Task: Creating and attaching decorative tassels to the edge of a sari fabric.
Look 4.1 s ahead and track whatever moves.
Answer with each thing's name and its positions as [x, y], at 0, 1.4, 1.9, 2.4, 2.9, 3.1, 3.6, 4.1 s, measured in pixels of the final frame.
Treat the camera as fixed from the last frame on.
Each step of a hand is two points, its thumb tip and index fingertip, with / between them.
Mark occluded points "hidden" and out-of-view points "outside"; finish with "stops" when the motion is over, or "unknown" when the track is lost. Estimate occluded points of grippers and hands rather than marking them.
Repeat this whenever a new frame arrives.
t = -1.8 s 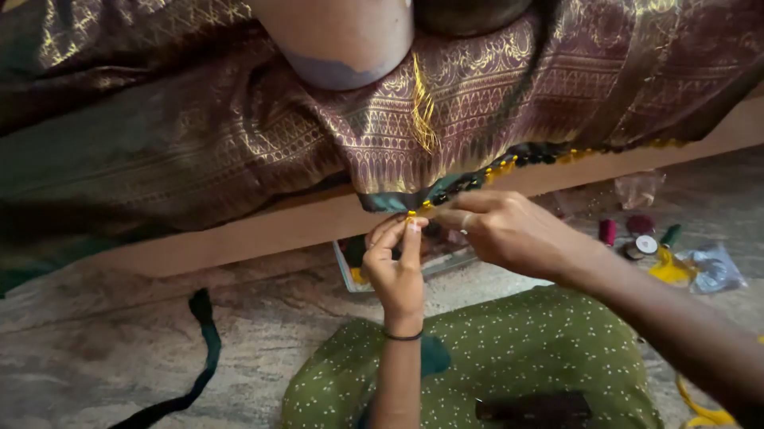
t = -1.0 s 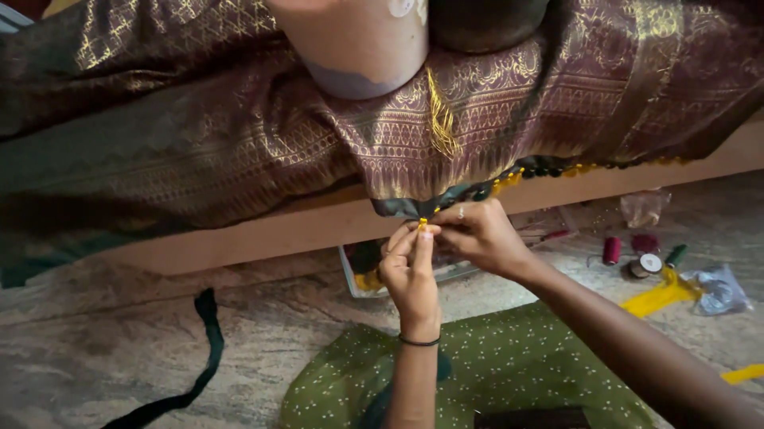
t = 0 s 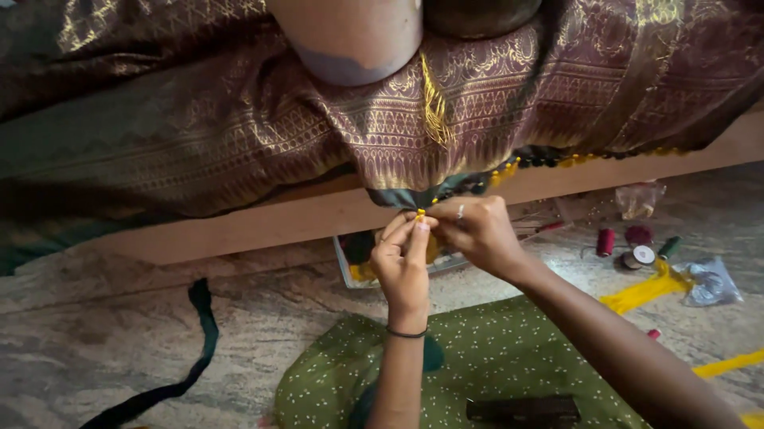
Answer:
short yellow thread bundle: [421, 218] [436, 215] [436, 224] [440, 205] [435, 216] [439, 218] [438, 215] [436, 211]
left hand: [424, 224]/[431, 222] [440, 217]/[436, 218] [429, 207]/[426, 198] [436, 206]/[430, 206] [429, 200]/[430, 201] [416, 192]/[415, 192] [446, 207]/[443, 199] [425, 192]/[418, 190]
right hand: [437, 223]/[433, 211] [447, 205]/[442, 207] [456, 193]/[447, 197] [454, 201]/[454, 197] [445, 211]/[443, 198] [456, 207]/[456, 208] [463, 200]/[461, 198] [444, 191]/[438, 179]

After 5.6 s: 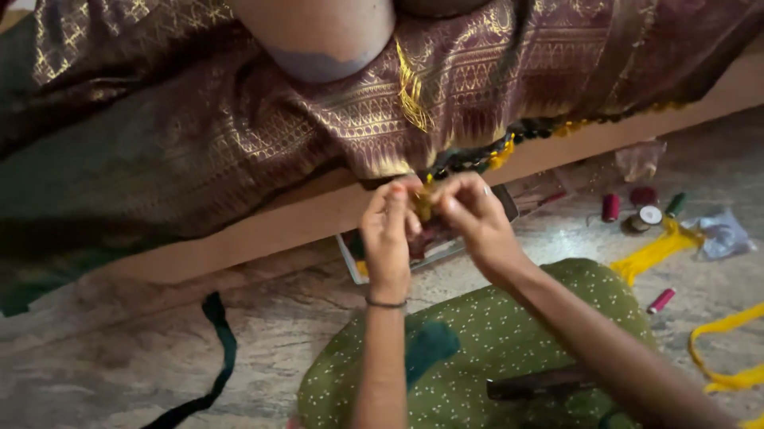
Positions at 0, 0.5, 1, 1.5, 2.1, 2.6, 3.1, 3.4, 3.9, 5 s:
black-handled scissors: hidden hidden [589, 341] [526, 286] [520, 277] [548, 241] [534, 205] [519, 200] [510, 204] hidden
short yellow thread bundle: [423, 203] [438, 210] [422, 215] [428, 226] [437, 247] [423, 230] [418, 247] [419, 244] [417, 243] [412, 255]
left hand: [397, 191]/[416, 186] [421, 199]/[416, 209] [397, 213]/[403, 215] [398, 219]/[405, 226] [402, 216]/[405, 224] [408, 201]/[418, 200] [409, 217]/[422, 216] [409, 219]/[425, 217] [407, 223]/[421, 228] [396, 233]/[409, 226]
right hand: [445, 198]/[442, 197] outside [615, 375]/[618, 361] [561, 332]/[573, 334] [554, 325]/[569, 331] [594, 297]/[582, 253] [594, 269]/[603, 225] [571, 252]/[568, 213] [561, 252]/[555, 205] [605, 425]/[603, 409]

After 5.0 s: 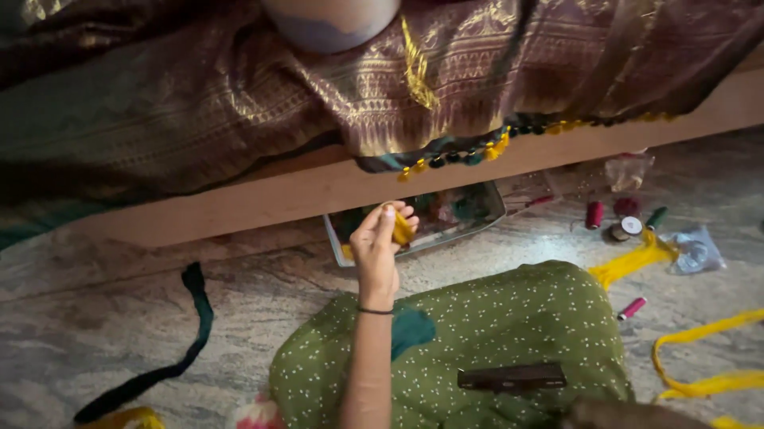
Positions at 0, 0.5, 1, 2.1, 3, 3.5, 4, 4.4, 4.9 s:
short yellow thread bundle: [402, 229] [423, 227] [531, 275] [531, 275] [531, 275] [531, 275] [531, 275] [510, 236] [471, 182]
metal needle: hidden [447, 247] [574, 305] [574, 305] [574, 305] [574, 305] [562, 311] hidden hidden
left hand: [387, 210]/[401, 205] [403, 214]/[415, 210] [377, 206]/[371, 217] [408, 166]/[405, 164] [408, 173]/[406, 172] [392, 166]/[403, 165] [414, 169]/[423, 167] [422, 169]/[416, 155] [431, 170]/[431, 163]
right hand: [572, 407]/[571, 393] [451, 256]/[452, 260] [566, 287]/[570, 265] unknown

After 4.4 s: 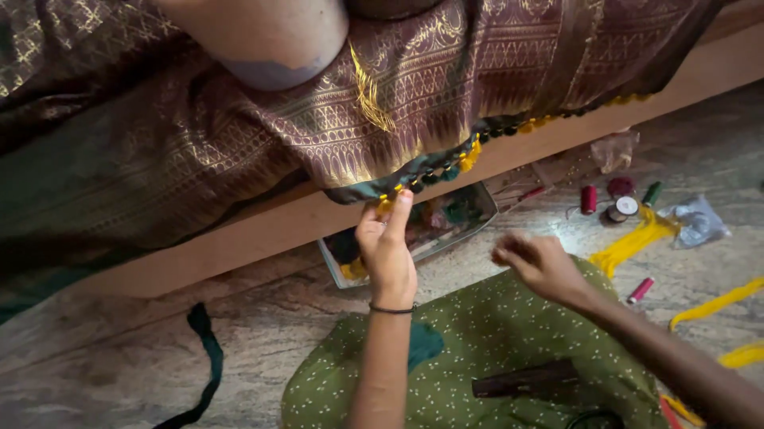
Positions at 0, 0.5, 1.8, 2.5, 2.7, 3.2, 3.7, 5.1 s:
short yellow thread bundle: [506, 254] [450, 217] [466, 243] [370, 257] [370, 257] [369, 253] [367, 254] [365, 261]
left hand: [406, 199]/[398, 185] [415, 198]/[415, 191] [382, 202]/[386, 200] [361, 211]/[367, 216] [363, 212]/[371, 215] [364, 211]/[376, 206] [364, 212]/[375, 209] [368, 211]/[374, 215]
right hand: [502, 256]/[498, 251] [432, 191]/[433, 190] [455, 222]/[451, 218] [388, 224]/[388, 222] [389, 225]/[389, 222] [387, 221]/[383, 215] [390, 222]/[385, 216] [389, 224]/[390, 206]

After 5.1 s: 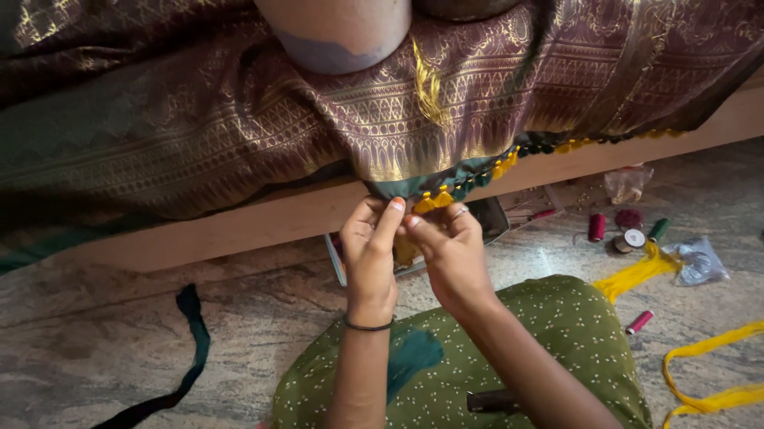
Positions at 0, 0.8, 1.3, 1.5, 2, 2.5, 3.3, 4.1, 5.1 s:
short yellow thread bundle: [405, 249] [404, 208] [420, 226] [415, 231] [414, 219] [408, 208] [407, 208] [397, 207] [399, 220]
metal needle: hidden hidden hidden hidden [424, 160] hidden hidden [473, 426] [473, 426]
left hand: [395, 202]/[400, 206] [415, 210]/[414, 183] [410, 197]/[421, 193] [410, 202]/[422, 197] [403, 205]/[424, 194] [395, 210]/[382, 201] [386, 211]/[387, 200] [389, 189]/[404, 195] [391, 197]/[404, 202]
right hand: [415, 218]/[417, 199] [420, 189]/[420, 182] [424, 170]/[422, 166] [423, 166]/[425, 166] [441, 132]/[441, 131] [444, 201]/[443, 193] [406, 218]/[395, 222] [488, 301]/[470, 292] [488, 236]/[476, 223]

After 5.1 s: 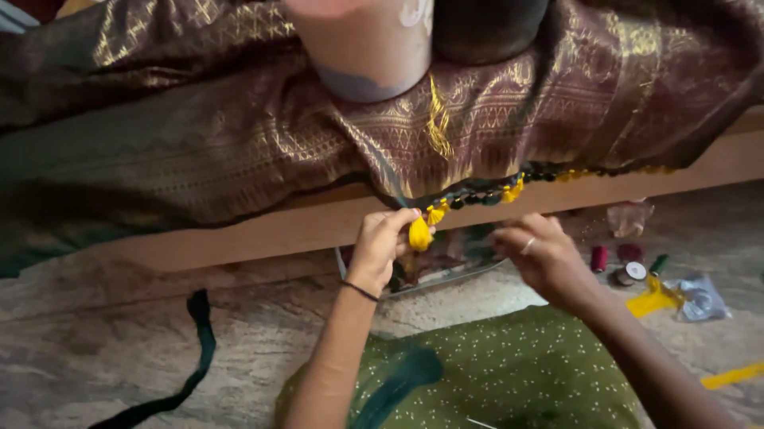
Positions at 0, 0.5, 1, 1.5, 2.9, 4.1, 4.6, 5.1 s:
dark brown comb: hidden [486, 228] [497, 249] [540, 395] stops
short yellow thread bundle: [419, 234] [438, 224] [426, 237] [420, 227] [423, 221] [422, 215] [411, 219] [412, 220]
left hand: [413, 212]/[425, 217] [432, 211]/[422, 218] [422, 220]/[428, 236] [421, 236]/[425, 234] [423, 224]/[421, 223] [420, 213]/[415, 211] [411, 215]/[409, 211] [412, 220]/[409, 214]
right hand: [503, 252]/[492, 238] [502, 227]/[479, 218] [493, 257]/[473, 250] [436, 239]/[422, 229] [471, 155]/[463, 158] unknown

